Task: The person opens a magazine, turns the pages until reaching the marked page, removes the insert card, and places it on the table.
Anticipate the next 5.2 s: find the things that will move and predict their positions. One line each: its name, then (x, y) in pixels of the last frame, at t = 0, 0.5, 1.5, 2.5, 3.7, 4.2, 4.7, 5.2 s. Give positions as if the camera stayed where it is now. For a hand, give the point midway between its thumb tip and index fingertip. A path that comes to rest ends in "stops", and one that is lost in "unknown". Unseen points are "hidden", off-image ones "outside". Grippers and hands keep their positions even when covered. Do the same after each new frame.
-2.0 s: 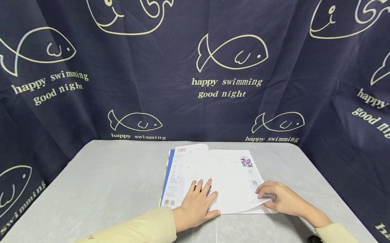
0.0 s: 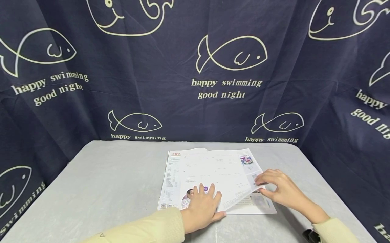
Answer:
left hand: (226, 205) (224, 204) (224, 198) (229, 197) (227, 200) stops
right hand: (261, 188) (262, 182) (259, 187) (258, 202) (258, 207) (259, 207) (260, 207) (262, 206)

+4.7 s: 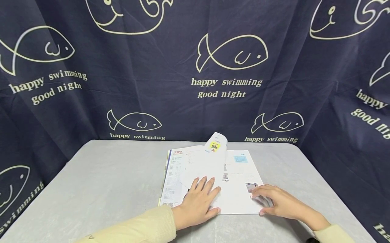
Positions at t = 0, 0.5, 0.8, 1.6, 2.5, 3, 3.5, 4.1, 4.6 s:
right hand: (260, 207) (262, 205) (262, 204) (264, 202) (265, 195) (264, 192) (263, 189) (261, 187) (262, 183)

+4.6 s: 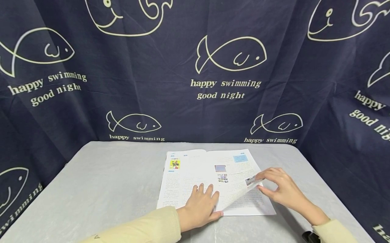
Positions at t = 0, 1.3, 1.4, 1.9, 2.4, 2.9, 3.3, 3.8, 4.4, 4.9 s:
left hand: (224, 204) (224, 200) (224, 199) (224, 196) (225, 195) (226, 197) (226, 198) stops
right hand: (261, 184) (259, 188) (258, 191) (258, 202) (258, 205) (258, 205) (258, 205) (259, 206) (260, 208) (260, 208)

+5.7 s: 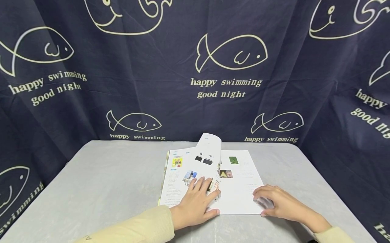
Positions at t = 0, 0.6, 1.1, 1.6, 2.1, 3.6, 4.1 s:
right hand: (262, 209) (264, 206) (265, 204) (265, 201) (265, 197) (262, 188) (265, 181)

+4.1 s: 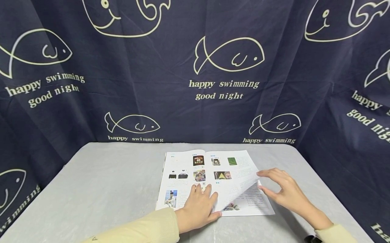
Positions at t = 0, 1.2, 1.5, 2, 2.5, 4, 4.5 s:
left hand: (221, 206) (221, 201) (221, 199) (222, 196) (224, 195) (224, 202) (222, 202)
right hand: (263, 182) (259, 195) (258, 202) (258, 207) (258, 208) stops

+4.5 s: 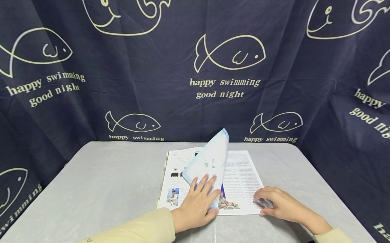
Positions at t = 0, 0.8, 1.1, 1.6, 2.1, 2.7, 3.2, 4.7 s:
right hand: (262, 209) (263, 209) (265, 209) (264, 208) (264, 209) (265, 210) (263, 209) (262, 192)

